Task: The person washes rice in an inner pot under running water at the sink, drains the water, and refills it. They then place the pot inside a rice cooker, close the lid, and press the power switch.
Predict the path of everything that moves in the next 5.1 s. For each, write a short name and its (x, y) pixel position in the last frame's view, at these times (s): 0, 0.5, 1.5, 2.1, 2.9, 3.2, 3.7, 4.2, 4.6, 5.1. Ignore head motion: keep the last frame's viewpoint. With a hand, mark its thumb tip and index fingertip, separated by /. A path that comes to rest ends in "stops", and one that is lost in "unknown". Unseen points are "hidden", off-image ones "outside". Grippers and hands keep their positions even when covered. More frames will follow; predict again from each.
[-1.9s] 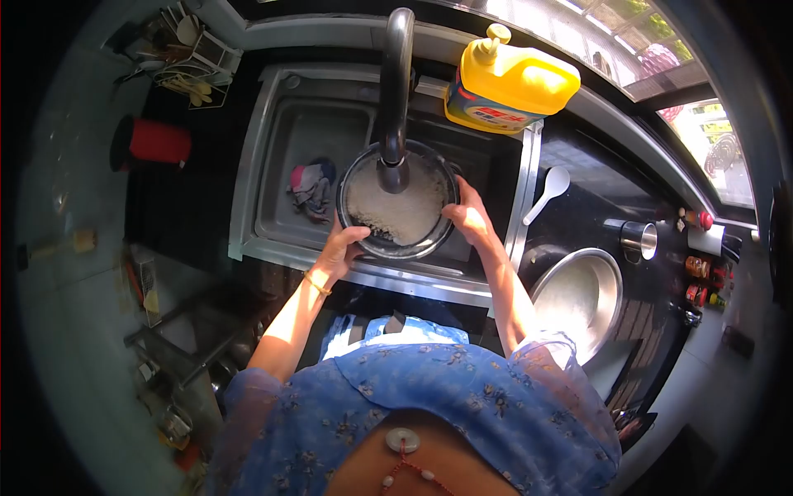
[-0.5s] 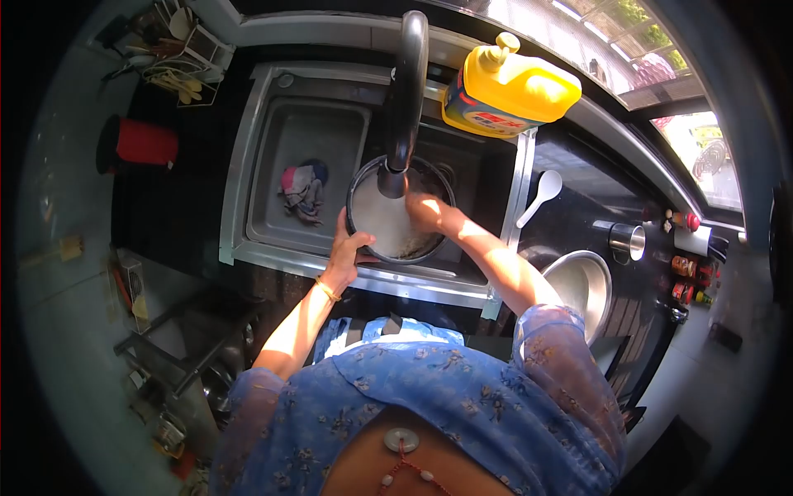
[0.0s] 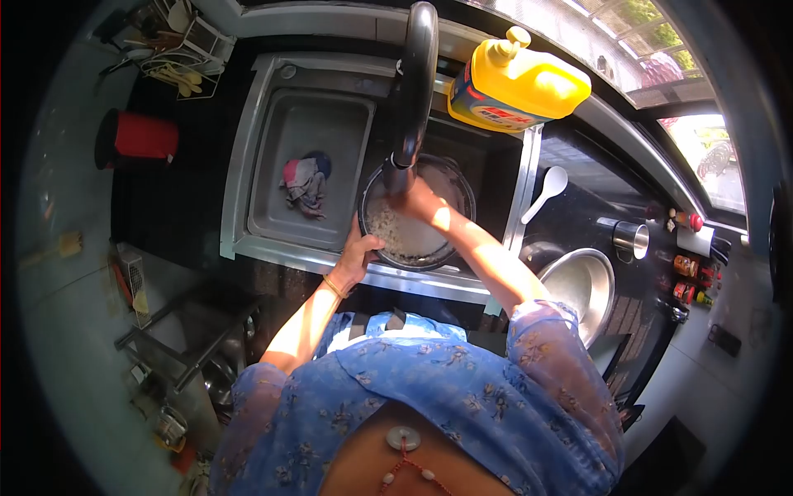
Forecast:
dark inner pot with rice: (416, 212) (407, 206) (403, 196) (406, 195) (403, 187) (405, 195) (394, 215) (383, 239) (377, 252) (377, 257)
left hand: (378, 241)/(374, 208) (372, 236)/(366, 201) (369, 226)/(362, 193) (373, 228)/(364, 194) (377, 219)/(361, 189) (378, 225)/(359, 198) (368, 246)/(343, 221) (355, 269)/(330, 244) (339, 294)/(315, 261) (337, 308)/(314, 271)
right hand: (390, 201)/(384, 182) (412, 201)/(402, 192) (413, 221)/(407, 215) (422, 211)/(416, 209) (425, 184)/(420, 181) (366, 115)/(360, 105) (439, 192)/(450, 178) (424, 264)/(413, 240) (417, 275)/(405, 259) (415, 279)/(408, 267)

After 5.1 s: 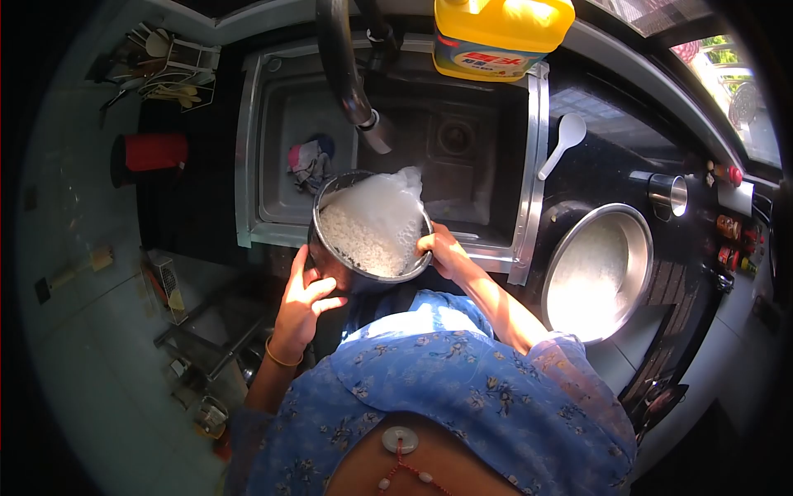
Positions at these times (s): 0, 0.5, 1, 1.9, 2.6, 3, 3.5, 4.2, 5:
dark inner pot with rice: (370, 228) (370, 233) (368, 234) (375, 195) (364, 191) (365, 198) (402, 186) (381, 196) (380, 181)
left hand: (326, 283)/(308, 248) (328, 290)/(306, 253) (329, 292)/(306, 254) (351, 240)/(337, 215) (344, 234)/(323, 211) (349, 239)/(328, 226) (372, 226)/(371, 211) (345, 228)/(343, 212) (357, 230)/(353, 204)
right hand: (417, 249)/(411, 237) (420, 250)/(409, 241) (419, 250)/(411, 242) (420, 188)/(422, 167) (405, 114)/(416, 94) (406, 212)/(406, 205) (442, 212)/(443, 188) (427, 210)/(427, 197) (434, 129)/(441, 113)

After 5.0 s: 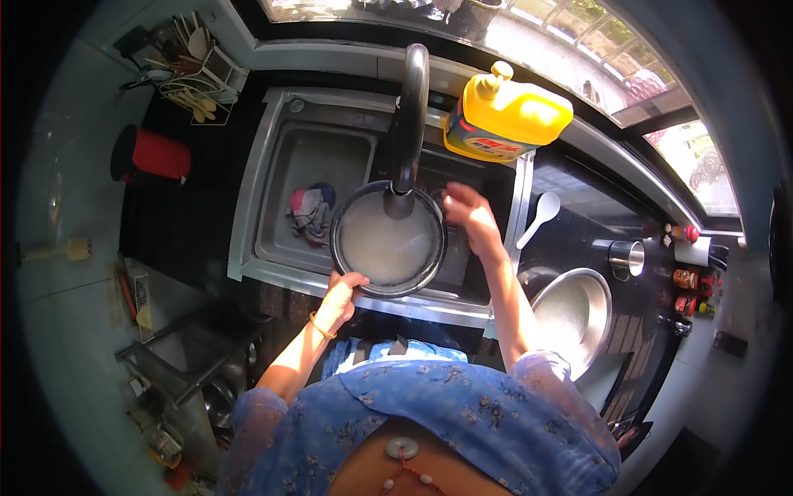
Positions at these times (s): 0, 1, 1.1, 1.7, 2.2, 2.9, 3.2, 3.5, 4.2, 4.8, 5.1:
dark inner pot with rice: (388, 238) (390, 257) (388, 257) (410, 262) (399, 276) (391, 282) (392, 283) (391, 284) (387, 285) (388, 260) (386, 242)
left hand: (363, 280)/(358, 256) (365, 292)/(358, 267) (365, 294)/(357, 268) (385, 292)/(373, 267) (362, 312)/(342, 282) (359, 325)/(335, 289) (357, 328)/(333, 292) (358, 329)/(333, 292) (353, 332)/(331, 293) (359, 292)/(350, 268) (362, 283)/(350, 258)
right hand: (448, 201)/(449, 186) (374, 134)/(374, 116) (404, 152)/(404, 136) (453, 279)/(445, 257) (441, 295)/(431, 284) (430, 300)/(422, 293) (432, 300)/(423, 294) (431, 299)/(421, 294) (428, 302)/(419, 301) (428, 276)/(423, 254) (428, 184)/(436, 167)

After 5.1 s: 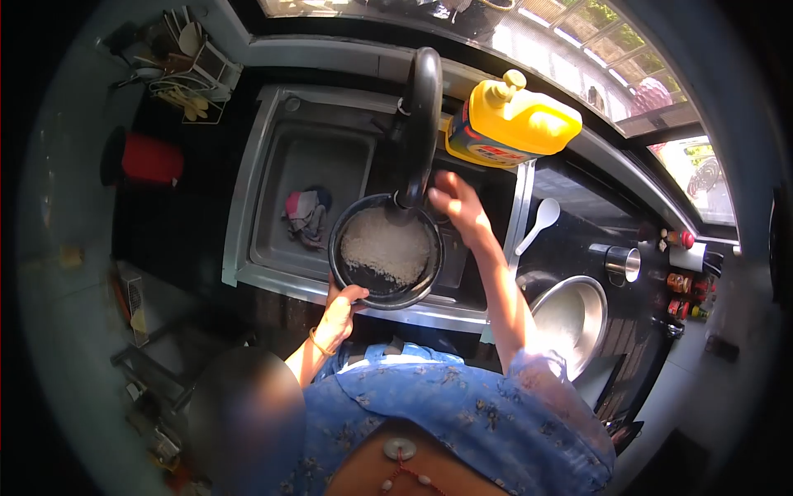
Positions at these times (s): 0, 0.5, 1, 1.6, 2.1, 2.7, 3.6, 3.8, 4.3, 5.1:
dark inner pot with rice: (385, 250) (386, 250) (404, 254) (390, 259) (387, 242) (381, 236) (319, 276) (326, 273) (387, 249) (390, 256)
left hand: (361, 293)/(349, 266) (363, 288)/(350, 261) (367, 294)/(343, 270) (357, 295)/(362, 298) (355, 282)/(360, 282) (358, 277)/(360, 272) (304, 323)/(307, 300) (308, 317)/(311, 294) (360, 278)/(351, 254) (322, 189)/(319, 178)
right hand: (431, 193)/(438, 174) (408, 165)/(415, 143) (442, 279)/(428, 278) (440, 308)/(452, 274) (450, 327)/(449, 308) (443, 315)/(442, 297) (385, 255)/(385, 244) (387, 266)/(386, 253) (422, 277)/(413, 268) (428, 278)/(426, 268)

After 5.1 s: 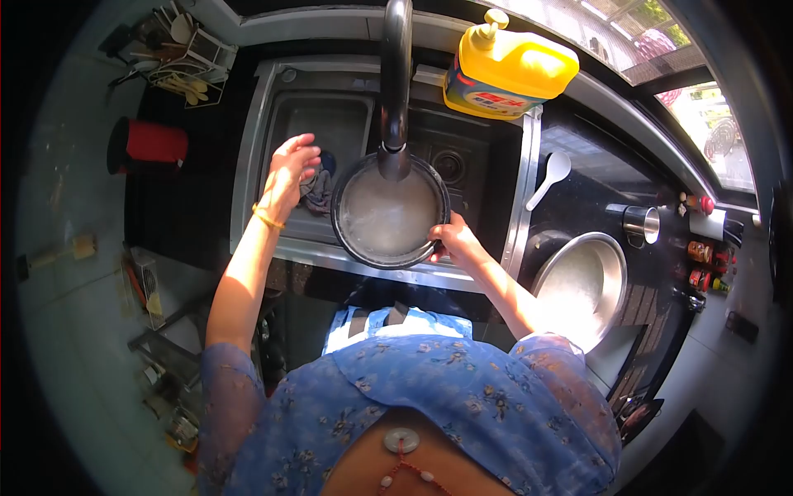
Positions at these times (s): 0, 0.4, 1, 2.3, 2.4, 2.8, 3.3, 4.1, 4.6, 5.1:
dark inner pot with rice: (390, 211) (397, 204) (400, 208) (420, 241) (433, 262) (471, 397) (490, 479) outside outside outside
left hand: (315, 146)/(313, 138) (374, 97)/(373, 87) (357, 83)/(363, 88) (360, 99)/(358, 89) (357, 145)/(360, 135) (447, 385)/(460, 361) (487, 473)/(502, 466) outside outside outside
right hand: (430, 231)/(428, 222) (433, 231)/(432, 219) (434, 238)/(433, 223) (424, 286)/(425, 274) (434, 307)/(438, 292) (461, 420)/(461, 414) (476, 493)/(474, 488) outside outside outside

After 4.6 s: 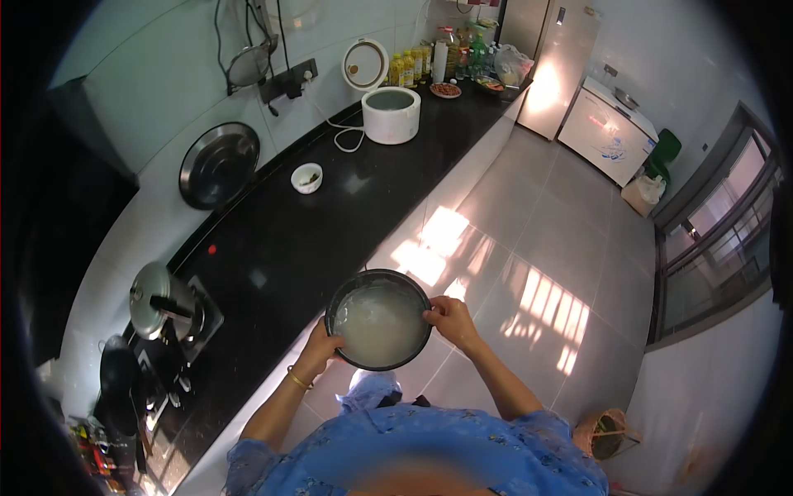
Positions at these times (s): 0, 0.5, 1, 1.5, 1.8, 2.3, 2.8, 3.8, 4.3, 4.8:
dark inner pot with rice: (379, 319) (391, 128) (392, 77) (390, 98) (390, 102) (388, 113) (388, 113) hidden hidden hidden
white rice cooker lid: (365, 64) (365, 64) (365, 64) (365, 64) (365, 64) (365, 64) (370, 83) (386, 124) stops
left hand: (346, 341)/(344, 318) (364, 142)/(363, 133) (380, 84)/(373, 82) (378, 106)/(368, 109) (379, 112)/(369, 116) (379, 120)/(369, 126) (404, 139)/(395, 143) (421, 135)/(412, 143) (413, 133)/(405, 140) (392, 116)/(391, 126)
right hand: (425, 314)/(427, 308) (427, 125)/(428, 122) (414, 72)/(411, 70) (410, 93)/(408, 92) (411, 95)/(411, 94) (392, 75)/(392, 78) (375, 71)/(361, 73) (322, 76)/(327, 81) (361, 83)/(367, 88) (406, 119)/(401, 123)

